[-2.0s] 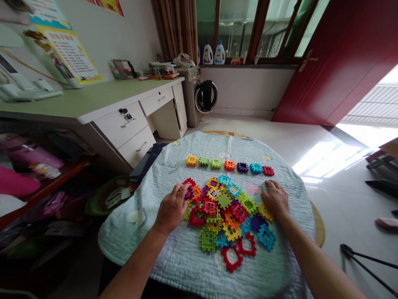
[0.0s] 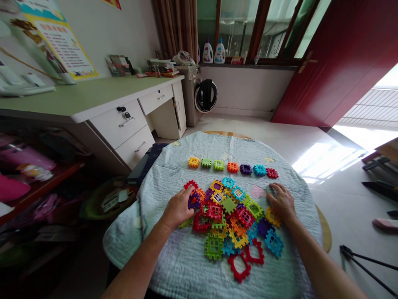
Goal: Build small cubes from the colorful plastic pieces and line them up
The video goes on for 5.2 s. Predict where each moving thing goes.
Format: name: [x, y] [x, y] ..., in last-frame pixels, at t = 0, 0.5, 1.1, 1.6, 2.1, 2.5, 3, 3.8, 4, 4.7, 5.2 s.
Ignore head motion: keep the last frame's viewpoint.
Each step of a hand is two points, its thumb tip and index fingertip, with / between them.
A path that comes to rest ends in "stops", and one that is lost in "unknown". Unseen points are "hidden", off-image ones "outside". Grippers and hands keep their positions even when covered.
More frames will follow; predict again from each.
purple plastic piece: [195, 201] [195, 200] hidden hidden hidden [240, 167] [244, 163] [246, 166] stops
left hand: [189, 208]/[196, 189] [192, 209]/[195, 185] [181, 181]/[179, 170] [181, 179]/[180, 171] [182, 180]/[181, 171] stops
right hand: [270, 193]/[269, 185] [205, 206]/[202, 192] [196, 206]/[192, 195] [194, 205]/[190, 196] [196, 201]/[189, 193] [239, 172]/[235, 163] [243, 167]/[241, 158] [247, 174]/[244, 162] stops

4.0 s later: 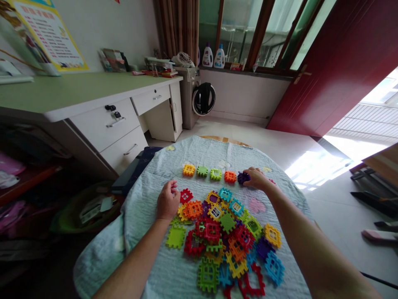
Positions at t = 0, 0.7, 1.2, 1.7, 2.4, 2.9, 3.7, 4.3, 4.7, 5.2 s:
light blue window piece: [236, 207] [236, 207] [236, 207] [236, 207] [236, 207] [236, 207] [236, 207] [236, 207] [237, 208] [250, 203]
left hand: [175, 191]/[177, 183] [175, 191]/[177, 183] [175, 191]/[177, 183] [176, 191]/[177, 183] [177, 191]/[179, 188] [177, 192]/[180, 189] stops
right hand: [244, 184]/[242, 174] [245, 184]/[242, 172] [246, 184]/[242, 172] [271, 199]/[269, 191] [278, 219]/[274, 215] [278, 220]/[275, 216] [278, 228]/[273, 222] [267, 231]/[265, 223] [235, 213]/[233, 205] [252, 207]/[249, 195]

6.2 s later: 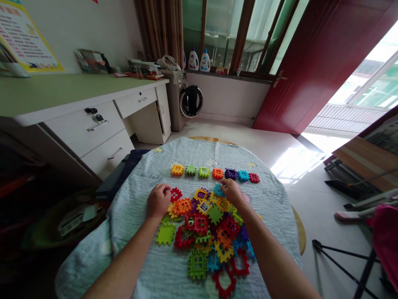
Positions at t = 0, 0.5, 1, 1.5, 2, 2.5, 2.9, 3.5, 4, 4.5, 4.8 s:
light blue window piece: [236, 196] [236, 196] [236, 196] [235, 195] [235, 195] [249, 173] [244, 174] stops
light blue frame piece: [219, 190] [218, 191] [241, 185] hidden hidden hidden hidden hidden hidden hidden hidden
left hand: [167, 192]/[170, 191] [167, 192]/[170, 192] [167, 191]/[170, 191] [167, 192]/[170, 191] [167, 191]/[170, 191] [167, 191]/[170, 191] [167, 191]/[170, 191] [167, 191]/[170, 191] [167, 191]/[170, 191] [176, 192]/[176, 192] [210, 238]/[210, 210]
right hand: [222, 186]/[220, 184] [216, 196]/[218, 187] [237, 191]/[239, 181] [234, 201]/[235, 190] [234, 202]/[235, 194] [249, 181]/[247, 170] [247, 180]/[242, 170] [247, 180]/[242, 170] [246, 179]/[243, 165] [254, 215]/[255, 206] [252, 215]/[252, 210]

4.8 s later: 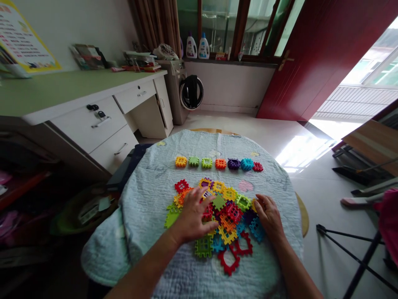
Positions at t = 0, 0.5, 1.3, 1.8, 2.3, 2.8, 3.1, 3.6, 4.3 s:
red window piece: [207, 212] [195, 205] [178, 196] stops
solid green plastic piece: [219, 202] [219, 202] [219, 202] [228, 198] [231, 196] hidden hidden hidden hidden
green window piece: hidden [190, 209] [190, 209] [190, 209] [188, 209] [204, 198] [208, 205] [206, 205] [234, 194]
left hand: [214, 223]/[213, 198] [203, 203]/[207, 199] [178, 187]/[179, 185] [173, 187]/[175, 187] [172, 189]/[174, 189] [174, 189]/[175, 189] [174, 188]/[176, 188] [170, 185]/[172, 184] [170, 185]/[172, 185]
right hand: [255, 202]/[255, 197] [255, 202]/[255, 199] [217, 206]/[214, 194] [228, 203]/[223, 191] [188, 222]/[184, 200] [215, 209]/[212, 193] [230, 208]/[227, 199] [206, 214]/[206, 198] [232, 195]/[236, 190]

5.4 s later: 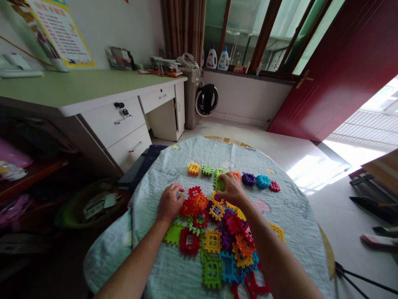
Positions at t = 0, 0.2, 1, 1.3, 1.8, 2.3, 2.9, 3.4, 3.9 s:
green window piece: [220, 181] [211, 171] [208, 168] stops
right hand: [218, 192]/[218, 179] [209, 177]/[210, 167] [205, 173]/[208, 166] [205, 173]/[207, 165] [216, 172]/[219, 161] [275, 223]/[274, 217] [277, 228]/[274, 224] [273, 238]/[265, 223] [257, 227]/[250, 221]

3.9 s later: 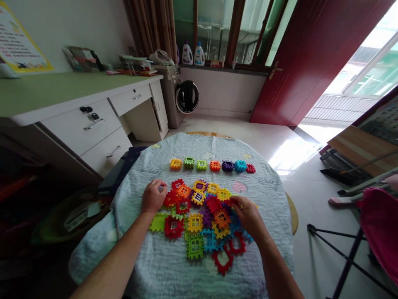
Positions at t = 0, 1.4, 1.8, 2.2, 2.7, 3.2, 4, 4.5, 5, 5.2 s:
red window piece: [229, 205] [234, 198] hidden hidden hidden hidden hidden hidden hidden hidden
solid red plastic piece: [214, 204] [213, 206] [217, 201] [234, 194] [233, 196] [249, 180] [250, 166] stops
right hand: [232, 204]/[227, 200] [210, 211]/[210, 201] [214, 205]/[216, 194] [229, 196]/[234, 190] [229, 199]/[233, 192] [245, 184]/[245, 173] [251, 172]/[245, 163] [251, 172]/[247, 166] stops

